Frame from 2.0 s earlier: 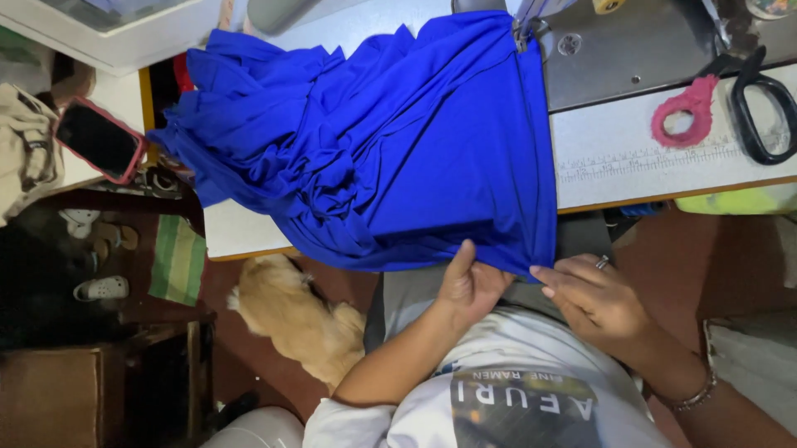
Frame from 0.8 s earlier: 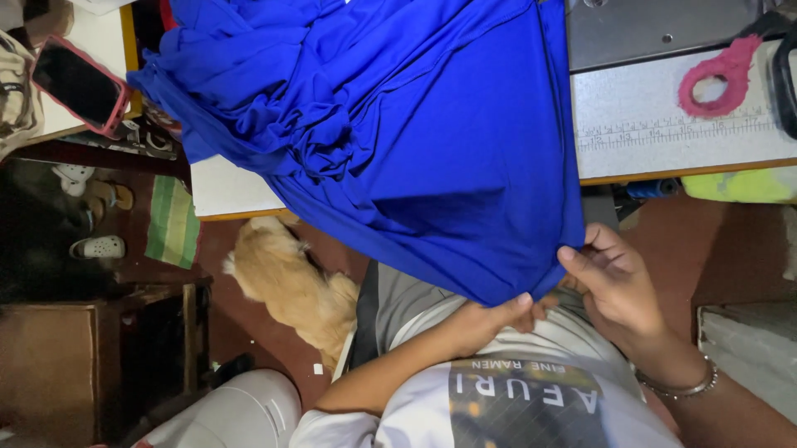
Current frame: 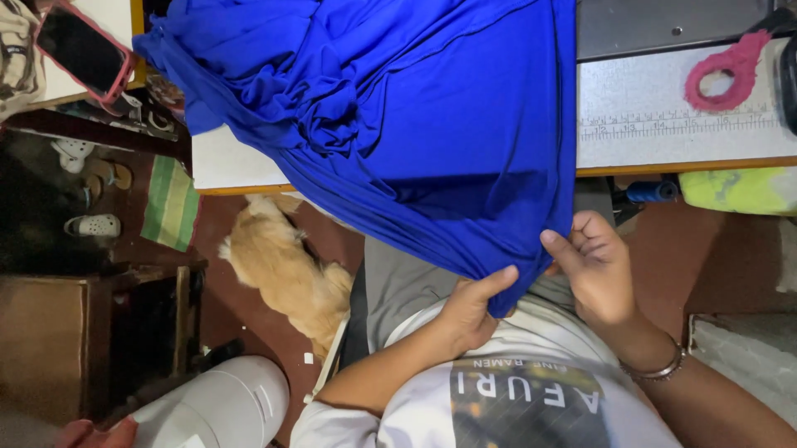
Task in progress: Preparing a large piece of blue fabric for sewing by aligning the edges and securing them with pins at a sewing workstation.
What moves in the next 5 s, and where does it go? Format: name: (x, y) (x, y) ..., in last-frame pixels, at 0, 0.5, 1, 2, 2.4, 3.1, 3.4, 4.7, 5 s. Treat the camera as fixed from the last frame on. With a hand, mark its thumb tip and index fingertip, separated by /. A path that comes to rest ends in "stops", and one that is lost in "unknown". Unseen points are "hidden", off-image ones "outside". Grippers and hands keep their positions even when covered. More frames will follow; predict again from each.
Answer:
large blue fabric: (392, 124) (396, 126) (393, 121) (420, 94) (397, 68) (368, 58) (356, 43) (370, 41) (372, 40)
left hand: (517, 269)/(510, 265) (530, 278)/(526, 247) (543, 245)/(528, 238) (648, 192)/(672, 169) (624, 89)/(625, 87) (543, 25)/(542, 21) (537, 10)/outside (545, 48)/(546, 35) (537, 56)/(553, 31)
right hand: (547, 233)/(557, 231) (548, 224)/(564, 228) (551, 233)/(573, 222) (606, 255)/(624, 244) (605, 167)/(644, 119) (597, 177)/(611, 148) (572, 92)/(602, 52) (606, 97)/(601, 96) (604, 95)/(602, 89)

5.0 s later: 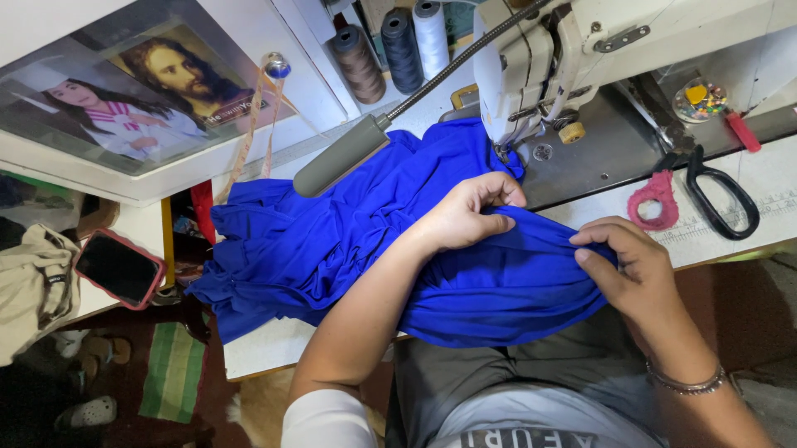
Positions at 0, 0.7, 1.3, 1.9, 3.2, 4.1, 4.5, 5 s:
left hand: (514, 225)/(521, 208) (522, 247)/(538, 214) (529, 227)/(528, 223) (505, 220)/(518, 220) (511, 242)/(509, 219) (506, 249)/(524, 234) (504, 236)/(518, 231) (501, 231)/(510, 231)
right hand: (579, 249)/(575, 245) (591, 248)/(600, 246) (595, 240)/(595, 242) (590, 238)/(590, 232) (590, 261)/(563, 258) (593, 264)/(567, 254) (590, 261)/(572, 261) (584, 257)/(568, 256)

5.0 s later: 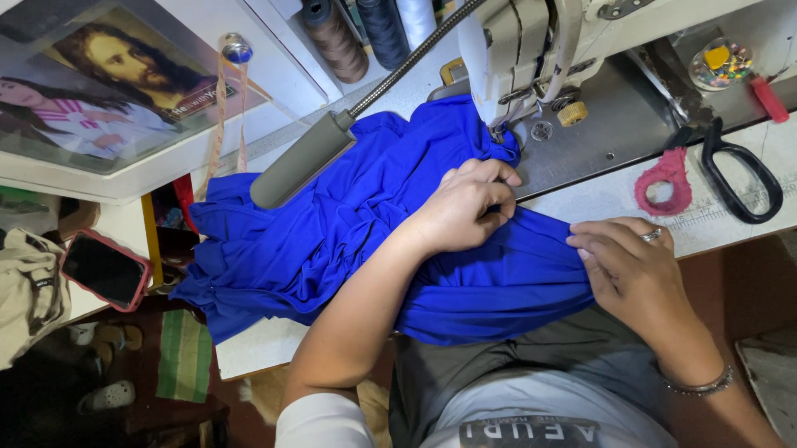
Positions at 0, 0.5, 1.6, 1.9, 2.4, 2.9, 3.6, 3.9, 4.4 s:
left hand: (497, 221)/(506, 221) (500, 216)/(509, 217) (530, 214)/(527, 218) (525, 232)/(523, 214) (525, 231)/(519, 221) (520, 240)/(525, 203) (530, 262)/(521, 244) (544, 258)/(549, 228) (539, 250)/(546, 225)
right hand: (586, 248)/(569, 247) (583, 248)/(568, 244) (588, 256)/(572, 254) (575, 248)/(580, 250) (582, 242)/(582, 237) (595, 255)/(604, 227) (603, 261)/(599, 241) (600, 263)/(594, 271) (592, 268)/(594, 244)

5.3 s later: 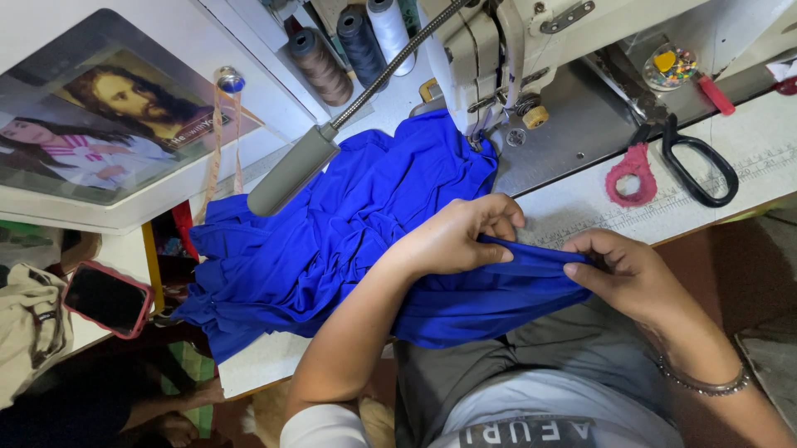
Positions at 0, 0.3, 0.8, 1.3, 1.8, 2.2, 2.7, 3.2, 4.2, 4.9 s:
large blue fabric: (374, 236) (374, 236) (376, 236) (386, 237) (385, 237) (387, 236) (386, 237) (389, 245) (393, 238) (387, 235)
left hand: (509, 261)/(519, 228) (509, 259)/(523, 230) (513, 251)/(520, 226) (515, 236)/(535, 239) (509, 224)/(522, 204) (509, 219)/(523, 224) (508, 231)/(511, 232) (550, 256)/(547, 241) (479, 189)/(482, 176) (471, 180)/(472, 176)
right hand: (568, 268)/(562, 258) (569, 267)/(558, 255) (575, 275)/(574, 251) (578, 295)/(571, 289) (583, 295)/(580, 291) (591, 284)/(584, 277) (594, 286)/(588, 271) (605, 286)/(611, 271) (530, 191)/(527, 177) (529, 184)/(528, 183)

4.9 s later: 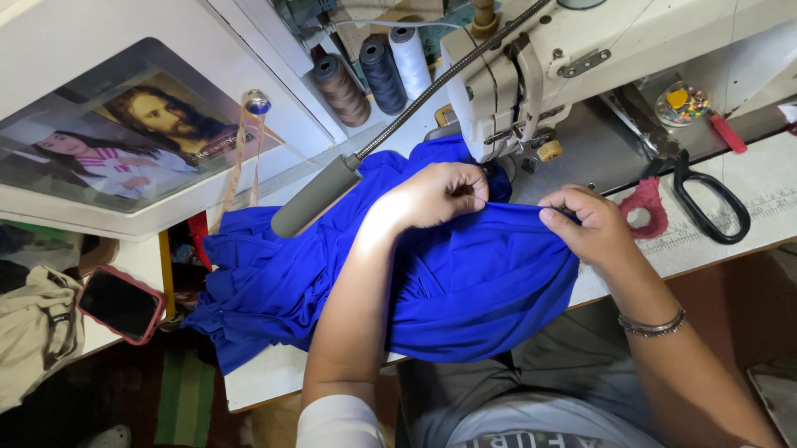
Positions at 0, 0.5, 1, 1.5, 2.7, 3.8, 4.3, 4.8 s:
large blue fabric: (398, 255) (400, 256) (401, 256) (408, 259) (402, 259) (375, 250) stops
left hand: (483, 206)/(484, 201) (481, 220)/(478, 211) (484, 213)/(488, 206) (501, 214)/(505, 197) (492, 203)/(500, 193) (518, 198)/(533, 203) (526, 219)/(535, 211) (524, 216)/(534, 209)
right hand: (539, 211)/(538, 211) (545, 208)/(546, 215) (551, 206)/(545, 207) (551, 214)/(549, 210) (562, 202)/(555, 212) (570, 199)/(562, 219) (618, 176)/(615, 163) (691, 110)/(708, 110)

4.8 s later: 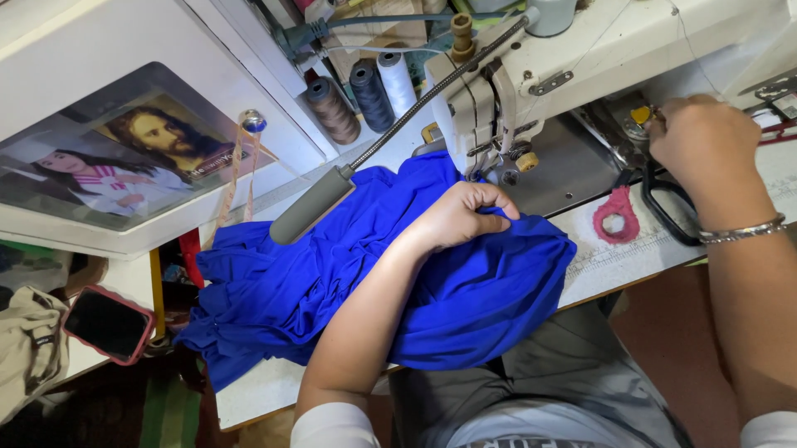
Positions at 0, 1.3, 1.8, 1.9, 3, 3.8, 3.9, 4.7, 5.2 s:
sewing pin: hidden hidden (578, 203) (551, 231) stops
left hand: (508, 224)/(517, 218) (507, 223)/(516, 217) (507, 221)/(515, 215) (507, 222)/(515, 216) (499, 206)/(505, 200) (505, 213)/(507, 205) stops
right hand: (655, 126)/(670, 126) (668, 108)/(666, 115) (603, 206)/(592, 205) (570, 232)/(559, 233) (550, 231)/(549, 237) stops

